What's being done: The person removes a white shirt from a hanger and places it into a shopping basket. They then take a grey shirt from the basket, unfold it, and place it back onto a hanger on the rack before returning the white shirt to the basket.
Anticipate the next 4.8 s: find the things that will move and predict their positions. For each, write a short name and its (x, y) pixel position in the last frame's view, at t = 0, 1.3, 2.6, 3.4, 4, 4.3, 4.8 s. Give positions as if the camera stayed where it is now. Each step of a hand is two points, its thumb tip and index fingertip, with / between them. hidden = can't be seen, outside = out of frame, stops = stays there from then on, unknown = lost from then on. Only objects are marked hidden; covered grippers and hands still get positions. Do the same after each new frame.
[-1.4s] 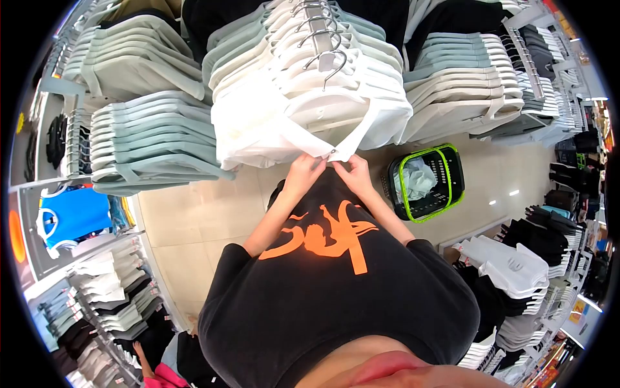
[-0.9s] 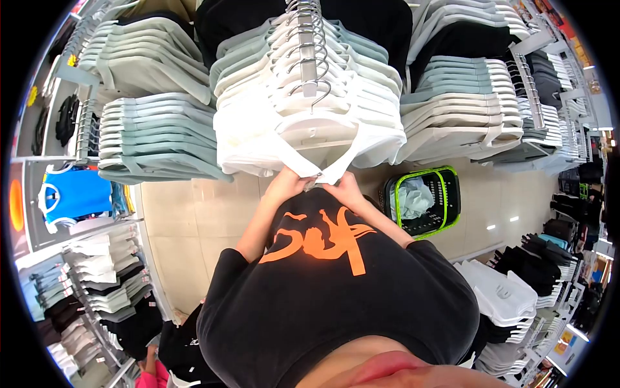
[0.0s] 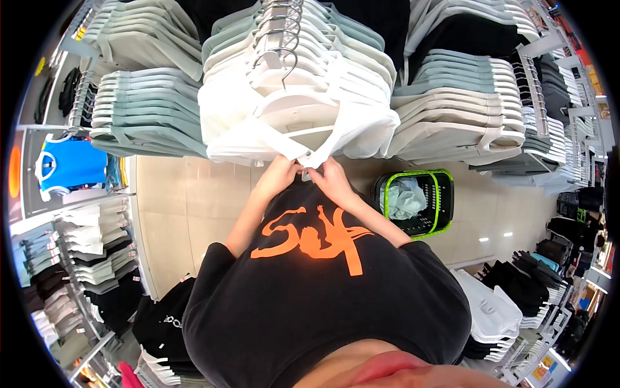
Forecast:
white polo shirt: (300, 134) (298, 130) (296, 127) (297, 126) stops
left hand: (300, 167)/(305, 160) (304, 160)/(302, 156) (293, 146)/(291, 140) (303, 153)/(297, 148) (296, 147)/(293, 144) (283, 149)/(283, 147) (278, 149)/(277, 149)
right hand: (310, 170)/(313, 160) (315, 164)/(316, 161) (318, 150)/(317, 148) (317, 160)/(317, 157) (304, 153)/(305, 152) (295, 154)/(295, 151) (288, 152)/(289, 147)

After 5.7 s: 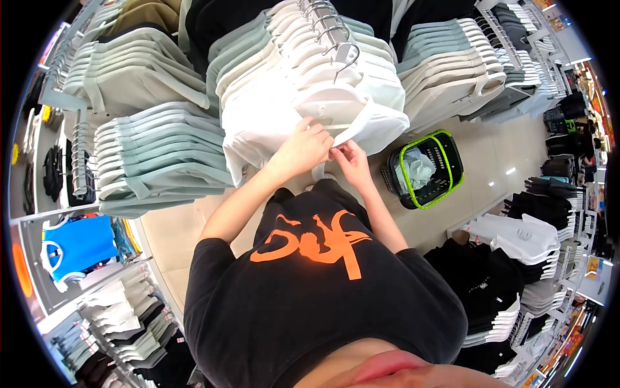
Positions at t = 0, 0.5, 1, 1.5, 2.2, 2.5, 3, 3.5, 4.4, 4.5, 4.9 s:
white polo shirt: (314, 126) (313, 125) (313, 128) (285, 129) stops
grey T-shirt: hidden hidden hidden hidden hidden hidden hidden hidden (406, 161) (407, 161) (431, 155)
left hand: (330, 153)/(324, 147) (327, 150)/(323, 145) (329, 143)/(334, 136) (266, 189)/(268, 190) (380, 213)/(379, 210) (391, 235)/(391, 234) (409, 196)/(409, 197) (408, 177)/(406, 177) (400, 166)/(397, 161) (402, 166)/(399, 162) (430, 161)/(425, 165)
right hand: (333, 151)/(332, 148) (335, 152)/(333, 148) (340, 175)/(339, 169) (369, 208)/(367, 208) (406, 263)/(404, 262) (394, 278)/(391, 279) (418, 258)/(414, 260) (446, 214)/(446, 212) (429, 203)/(432, 195) (428, 203)/(431, 196) (432, 206)/(434, 200)

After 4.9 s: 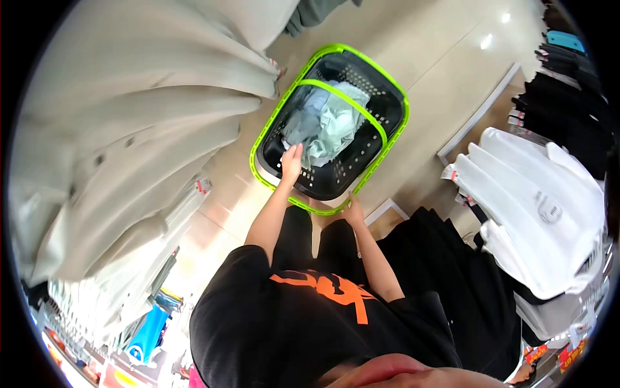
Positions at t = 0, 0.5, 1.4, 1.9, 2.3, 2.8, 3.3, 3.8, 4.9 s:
grey T-shirt: (301, 128) (364, 361) outside outside outside outside (416, 376) (461, 383) (542, 302)
black shopping basket with green handles: (332, 126) (318, 127) stops
left hand: (301, 145)/(298, 154) outside unknown
right hand: (346, 205)/(351, 188) (392, 327)/(405, 291) unknown

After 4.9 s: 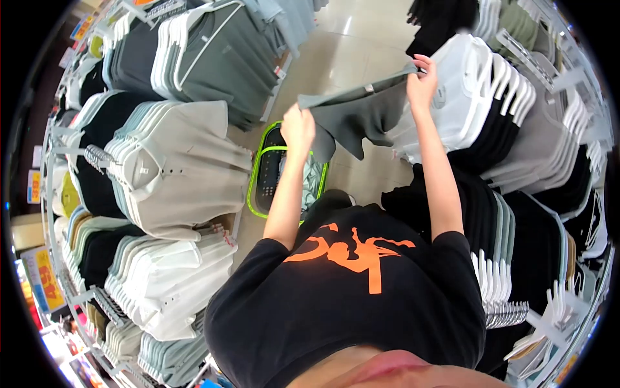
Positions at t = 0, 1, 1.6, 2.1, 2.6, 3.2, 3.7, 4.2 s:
grey T-shirt: (356, 114) (321, 82) (305, 5) (267, 39) (221, 60) (209, 58) (191, 39) (208, 37)
left hand: (304, 108)/(303, 106) (305, 98)/(302, 96) (273, 16)/(269, 13) (248, 59)/(242, 60) (190, 95)/(192, 97) (174, 82)/(176, 87) (186, 7)/(182, 11) (193, 8)/(187, 14)
right hand: (412, 65)/(415, 59) (335, 62)/(330, 52) outside (302, 21)/(297, 22) (225, 36)/(217, 39) (217, 42)/(211, 43) (211, 38)/(206, 37) (241, 20)/(239, 17)

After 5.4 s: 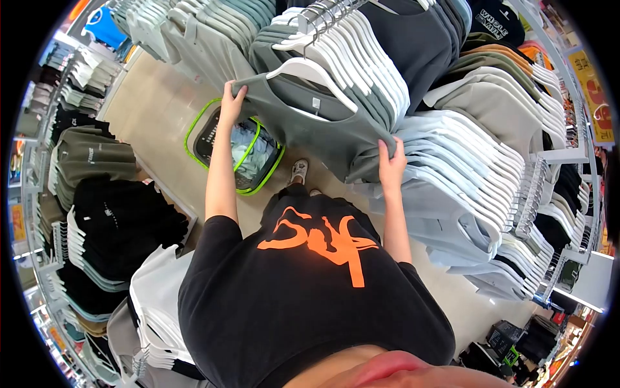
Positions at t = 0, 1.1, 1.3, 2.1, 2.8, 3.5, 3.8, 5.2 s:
grey T-shirt: (315, 131) (314, 131) (320, 124) (309, 111) (299, 111) (300, 112) (295, 113) (300, 115)
white plastic hanger: (308, 70) (311, 61) (311, 61) (311, 61) (313, 68) (315, 61) (320, 57) (353, 53)
left hand: (246, 87)/(238, 82) (242, 123)/(229, 117) (266, 83)/(254, 72) (257, 47)/(259, 42) (267, 50)/(267, 51) (261, 70)/(256, 53) (255, 192)/(251, 188) (204, 240)/(207, 240)
right hand: (382, 141)/(388, 138) (379, 152)/(378, 150) (374, 152)/(374, 151) (373, 120)/(373, 117) (327, 92)/(330, 92) (329, 91)/(338, 97) (324, 91)/(335, 100) (233, 200)/(232, 196)

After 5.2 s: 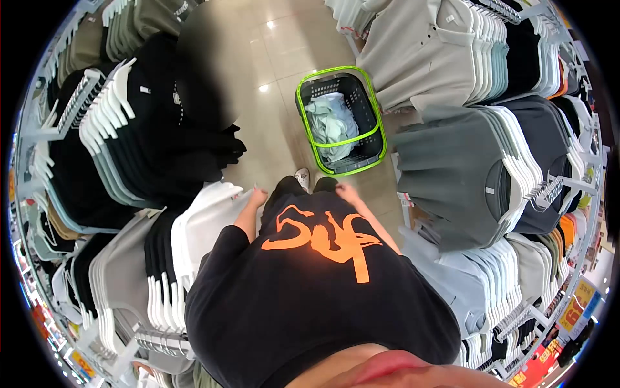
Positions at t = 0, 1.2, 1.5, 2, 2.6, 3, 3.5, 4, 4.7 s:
pale greenish-white shirt: (327, 126) (327, 126) (327, 126) (328, 122) (364, 130) (368, 125) (359, 127) (355, 121) (347, 109)
left hand: (265, 195)/(266, 195) (286, 100)/(287, 101) (316, 106)/(314, 101) (318, 112)/(317, 111) (351, 126)/(348, 126) (340, 122)/(340, 121) (339, 134)/(339, 135) (334, 118)/(337, 118) (350, 112)/(348, 112)
right hand: (337, 188)/(336, 182) (340, 146)/(343, 143) (343, 130)/(353, 127) (339, 145)/(345, 140) (345, 129)/(360, 125) (356, 129)/(368, 129) (350, 131)/(358, 133) (350, 123)/(354, 127) (351, 136)/(356, 135)

